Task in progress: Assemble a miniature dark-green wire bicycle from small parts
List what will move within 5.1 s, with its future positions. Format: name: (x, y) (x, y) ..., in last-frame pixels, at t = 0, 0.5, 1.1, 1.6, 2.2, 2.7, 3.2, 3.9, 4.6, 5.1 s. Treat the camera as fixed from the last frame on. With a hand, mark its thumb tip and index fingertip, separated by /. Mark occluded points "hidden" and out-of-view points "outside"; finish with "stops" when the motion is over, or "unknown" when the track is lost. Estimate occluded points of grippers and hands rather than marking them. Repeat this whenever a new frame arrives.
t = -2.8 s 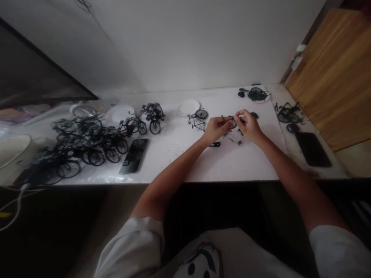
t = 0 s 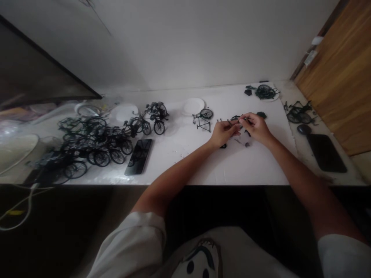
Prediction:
left hand: (241, 125)/(241, 122) (233, 121)/(233, 117) (232, 122)/(232, 118) (234, 122)/(232, 128) (236, 122)/(232, 128) (236, 123)/(232, 127) (237, 124)/(235, 123) (234, 124)/(231, 129) (235, 123)/(231, 131) (236, 128)/(235, 131)
right hand: (239, 121)/(240, 121) (245, 116)/(241, 118) (241, 120)/(239, 120) (243, 116)/(242, 128) (240, 118)/(243, 125) (240, 119)/(244, 121) (241, 117)/(244, 128) (238, 120)/(237, 122) (238, 121)/(236, 121) (235, 125)/(235, 125)

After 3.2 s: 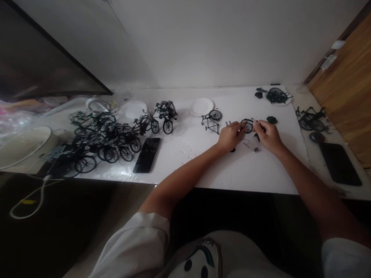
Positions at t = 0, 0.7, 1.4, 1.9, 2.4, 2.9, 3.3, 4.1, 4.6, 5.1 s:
miniature dark-green bicycle frame with one wheel: (212, 121) (212, 121) (212, 121) (212, 121) (212, 121) (212, 119) (214, 112) (225, 109) (229, 104) (234, 108)
small precision screwdriver: (260, 126) (258, 126) (258, 125) (256, 131) (259, 127) (257, 128) (257, 129) (263, 123) (246, 116) (245, 123)
left hand: (247, 128)/(245, 127) (244, 128)/(241, 133) (245, 127)/(240, 135) (246, 132)/(244, 134) (221, 115)/(216, 122) (215, 127)/(207, 129) (214, 117)/(213, 122) (233, 116)/(228, 116) (238, 118)/(230, 119) (241, 123)/(235, 122)
right hand: (254, 122)/(254, 132) (251, 125)/(248, 126) (250, 126)/(247, 126) (246, 130)/(246, 130) (251, 126)/(254, 128) (249, 127)/(251, 129) (249, 128)/(251, 130) (256, 123)/(255, 124) (245, 117)/(241, 118) (248, 128)/(241, 124)

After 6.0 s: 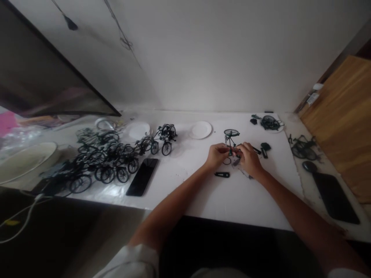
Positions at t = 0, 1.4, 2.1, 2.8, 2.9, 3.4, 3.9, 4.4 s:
left hand: (236, 153)/(232, 150) (234, 149)/(230, 146) (232, 148)/(228, 146) (233, 149)/(229, 146) (233, 149)/(229, 146) (232, 148)/(229, 145) stops
right hand: (243, 154)/(235, 152) (233, 152)/(233, 152) (234, 150)/(234, 150) (232, 150)/(232, 150) (232, 150)/(232, 150) (232, 150)/(231, 149) (232, 151)/(234, 147) (237, 147)/(237, 147)

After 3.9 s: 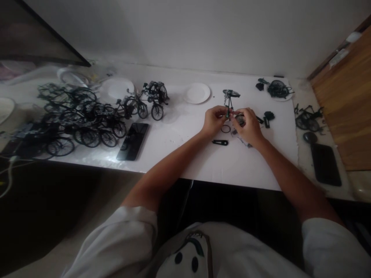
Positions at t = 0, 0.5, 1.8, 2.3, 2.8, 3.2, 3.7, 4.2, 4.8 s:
small precision screwdriver: (239, 115) (245, 115) (243, 119) (243, 118) (245, 117) (241, 119) (239, 122) stops
left hand: (232, 115)/(230, 113) (231, 115)/(229, 113) (229, 116)/(226, 115) (230, 117)/(226, 116) (231, 118)/(225, 119) (227, 116)/(224, 115) (226, 117)/(224, 117) (224, 116)/(227, 116) (225, 116)/(225, 118)
right hand: (233, 118)/(235, 115) (240, 113)/(240, 114) (237, 117)/(239, 119) (239, 115)/(240, 120) (239, 113)/(243, 123) (236, 119)/(235, 121) (235, 117)/(233, 128) (236, 115)/(238, 127) (237, 115)/(234, 127)

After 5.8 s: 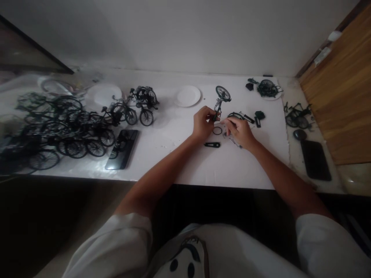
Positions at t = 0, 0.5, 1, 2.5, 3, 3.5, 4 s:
miniature dark-green bicycle frame with one wheel: (219, 104) (221, 104) (211, 97) (217, 105) (217, 107) stops
small precision screwdriver: (228, 124) (230, 122) (232, 121) (234, 120) stops
left hand: (215, 117)/(215, 118) (214, 118)/(215, 119) (211, 108)/(208, 107) (223, 116)/(216, 114) (222, 119)/(222, 110) stops
right hand: (224, 119)/(222, 128) (226, 114)/(225, 131) (230, 113)/(227, 125) (228, 117)/(225, 116) (226, 118)/(224, 121) (227, 118)/(227, 120) (228, 118)/(226, 118)

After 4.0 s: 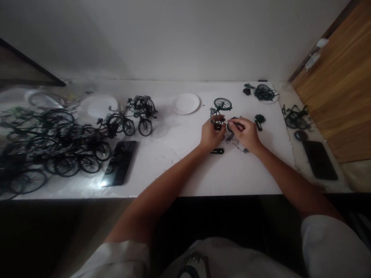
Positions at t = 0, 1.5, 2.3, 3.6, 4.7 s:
right hand: (230, 123)/(227, 123) (231, 120)/(233, 126) (230, 123)/(235, 124) (229, 123)/(228, 129) (230, 122)/(228, 131)

